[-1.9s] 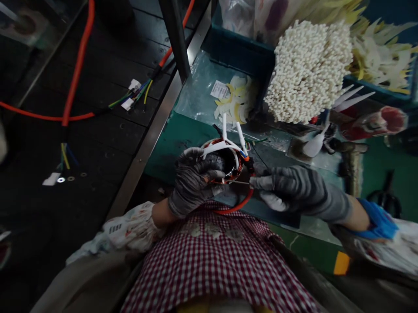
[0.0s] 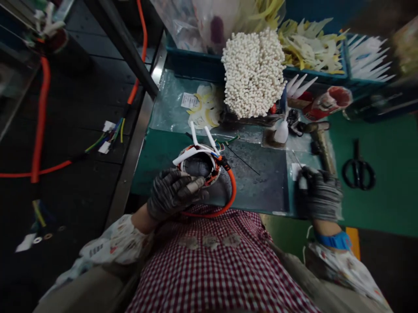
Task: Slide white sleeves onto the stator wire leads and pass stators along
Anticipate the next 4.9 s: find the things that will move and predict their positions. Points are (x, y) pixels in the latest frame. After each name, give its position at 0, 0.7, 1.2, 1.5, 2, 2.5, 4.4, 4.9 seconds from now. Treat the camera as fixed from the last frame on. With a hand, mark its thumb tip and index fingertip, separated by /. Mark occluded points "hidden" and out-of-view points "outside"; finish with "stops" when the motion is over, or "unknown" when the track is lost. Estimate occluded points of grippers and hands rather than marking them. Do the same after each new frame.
black-handled screwdriver: (302, 168) (309, 168) (314, 169) stops
curved green circuit board: hidden hidden (232, 167) (236, 169) (246, 173) (261, 180) (229, 163) (227, 162)
orange cable with white connector: (144, 48) (144, 48) (144, 48) (144, 48) (144, 48) (144, 48) (114, 90) (117, 99)
left hand: (202, 188)/(203, 182) (225, 155)/(230, 141) (231, 156)/(236, 142) (236, 174)/(244, 138) (235, 169)/(243, 161) (230, 180)/(237, 168) (94, 130)/(99, 125) (194, 102)/(199, 94)
right hand: (300, 176)/(304, 168) (259, 150)/(271, 136) (231, 176)/(239, 161) (240, 179)/(246, 175) (237, 204)/(230, 198) (247, 180)/(252, 175) (222, 174)/(221, 163) (220, 172)/(217, 164)

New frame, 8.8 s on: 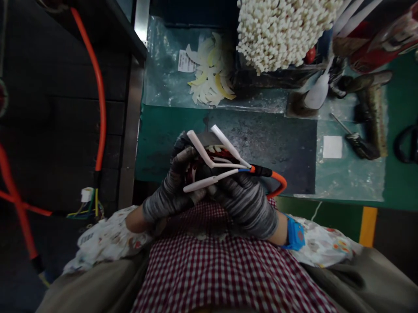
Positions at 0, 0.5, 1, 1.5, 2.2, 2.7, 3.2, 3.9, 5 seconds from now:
stator with orange cable and white sleeves: (210, 162) (215, 167) (214, 169) (214, 169) (225, 164) (241, 161) (238, 162) (211, 139) (213, 142)
curved green circuit board: hidden hidden hidden hidden (213, 182) (228, 180) (225, 179) (195, 145) (225, 152)
right hand: (210, 187)/(199, 176) (227, 170)/(216, 145) (219, 179)/(218, 138) (219, 180)/(215, 143) unknown

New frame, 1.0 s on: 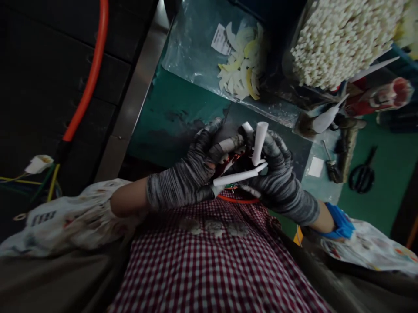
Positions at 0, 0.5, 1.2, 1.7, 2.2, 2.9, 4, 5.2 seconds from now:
stator with orange cable and white sleeves: (236, 163) (235, 164) (244, 160) (256, 162) (255, 161) (236, 132) (240, 135) (238, 138)
curved green circuit board: hidden hidden (226, 176) (237, 177) (237, 176) (218, 134) (249, 149) hidden
left hand: (227, 190)/(246, 138) (229, 193)/(238, 139) (241, 180)/(232, 137) (244, 174)/(248, 133) (241, 175)/(248, 134) (233, 143)/(240, 83) (224, 146)/(239, 152) (245, 158)/(243, 153)

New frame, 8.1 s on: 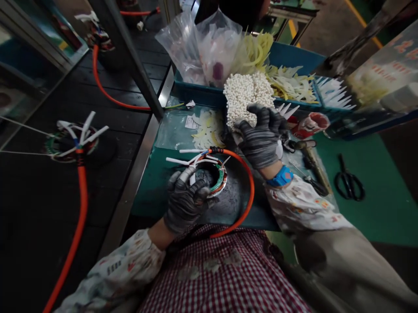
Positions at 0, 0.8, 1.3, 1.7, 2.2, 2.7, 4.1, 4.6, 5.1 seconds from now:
small white glue bottle: (275, 151) (275, 151) (275, 151) (275, 151) (275, 151) (275, 151) hidden (234, 217) (240, 226)
curved green circuit board: (220, 178) (221, 177) (221, 177) (221, 177) (221, 169) hidden hidden hidden hidden
thin white cable tie: hidden hidden (232, 193) (221, 196) (212, 199) (216, 197) hidden hidden hidden
right hand: (234, 134)/(236, 131) (235, 132)/(238, 130) (264, 184)/(265, 188) unknown

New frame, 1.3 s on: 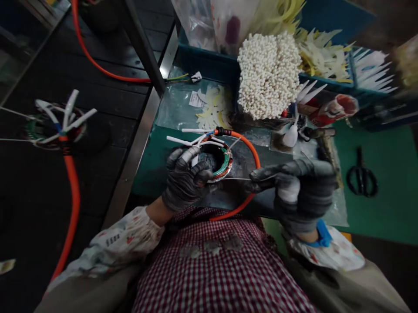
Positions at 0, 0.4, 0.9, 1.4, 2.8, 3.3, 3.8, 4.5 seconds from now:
stator with orange cable and white sleeves: (213, 160) (213, 161) (212, 163) (212, 162) hidden hidden hidden (248, 175)
small white glue bottle: (291, 136) (291, 136) (291, 136) (291, 136) hidden (236, 203) (242, 212) (267, 198)
curved green circuit board: (225, 162) (225, 162) (226, 153) hidden hidden hidden hidden hidden
thin white cable tie: (237, 179) (225, 181) (214, 183) (219, 182) hidden hidden hidden (247, 218)

